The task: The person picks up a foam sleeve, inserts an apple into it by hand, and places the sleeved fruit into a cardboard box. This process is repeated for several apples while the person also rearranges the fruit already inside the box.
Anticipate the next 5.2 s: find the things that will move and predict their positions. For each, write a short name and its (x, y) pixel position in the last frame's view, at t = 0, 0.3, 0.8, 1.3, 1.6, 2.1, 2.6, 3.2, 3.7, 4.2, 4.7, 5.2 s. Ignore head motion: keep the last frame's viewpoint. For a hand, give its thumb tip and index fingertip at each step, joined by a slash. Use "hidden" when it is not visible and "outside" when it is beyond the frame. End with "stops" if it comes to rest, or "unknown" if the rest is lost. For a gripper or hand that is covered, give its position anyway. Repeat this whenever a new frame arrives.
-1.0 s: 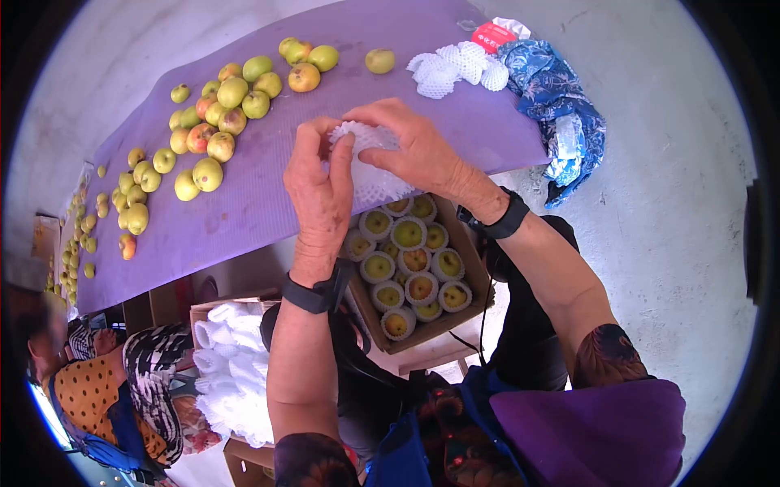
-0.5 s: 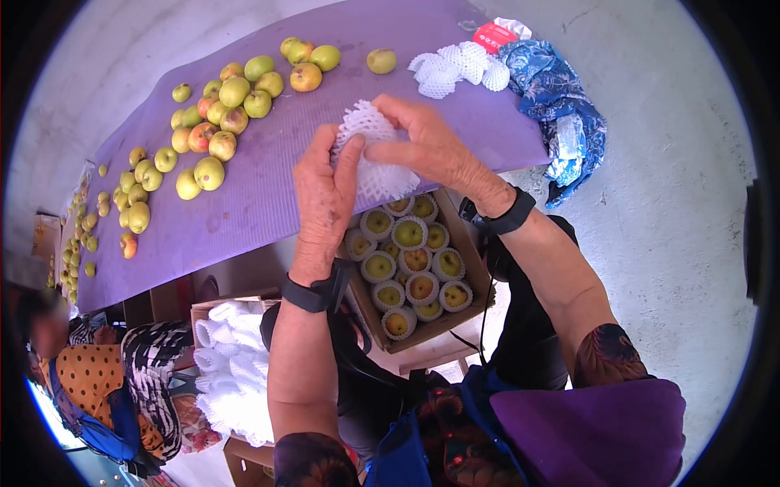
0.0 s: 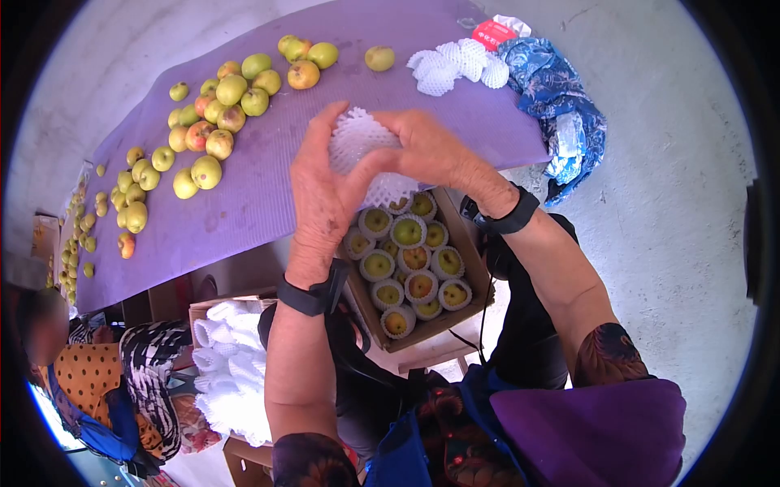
white foam net sleeve: (369, 156) (372, 187) (351, 197) (368, 221) (358, 222) (334, 243) (332, 238) (325, 227) (330, 213) (353, 143) (404, 109) (422, 105)
left hand: (369, 137)/(349, 123) (358, 152)/(342, 150) (327, 165)/(315, 170) (350, 174)/(343, 175) (346, 181)/(334, 182) (333, 174)/(317, 191) (318, 182)/(311, 161) (309, 167)/(313, 151) (310, 156)/(315, 156) (309, 141)/(311, 138) (351, 159)/(340, 153) (382, 183)/(370, 165)
right hand: (363, 160)/(361, 139) (372, 203)/(371, 185) (383, 209)/(385, 200) (360, 237)/(342, 212) (345, 231)/(339, 218) (327, 273)/(317, 269) (334, 266)/(332, 274) (334, 260)/(337, 267) (342, 237)/(352, 238) (367, 158)/(364, 160) (409, 129)/(414, 118) (414, 125)/(409, 89)

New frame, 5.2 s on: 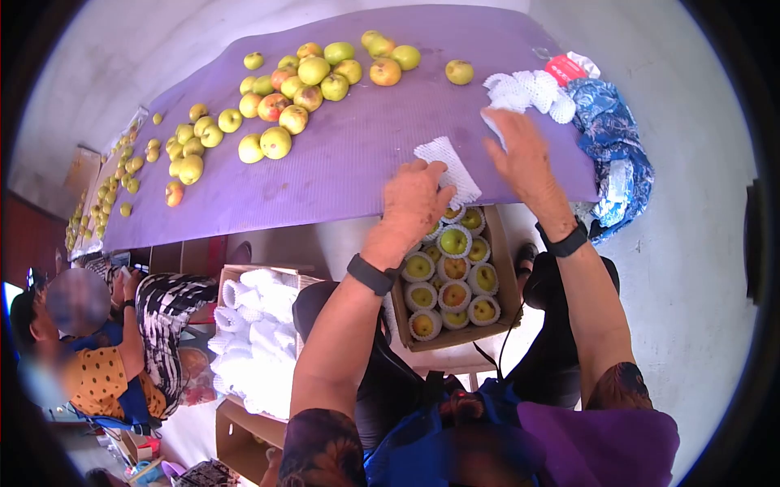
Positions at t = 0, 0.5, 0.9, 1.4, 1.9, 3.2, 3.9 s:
white foam net sleeve: (495, 125) (509, 134) stops
white foam net sleeve: (448, 169) (444, 169) (442, 173) (444, 172) (447, 173) (453, 193) (347, 175)
left hand: (449, 190)/(440, 171) (436, 193)/(429, 176) (408, 176)/(397, 162) (408, 180)/(398, 165) (388, 185)/(379, 173) (421, 177)/(414, 154) (341, 164)/(327, 162)
right hand: (488, 143)/(490, 109) (452, 176)/(457, 141) (446, 174)/(454, 139) (447, 168)/(454, 144) (450, 178)/(450, 152) (453, 183)/(442, 172) (352, 185)/(350, 148)

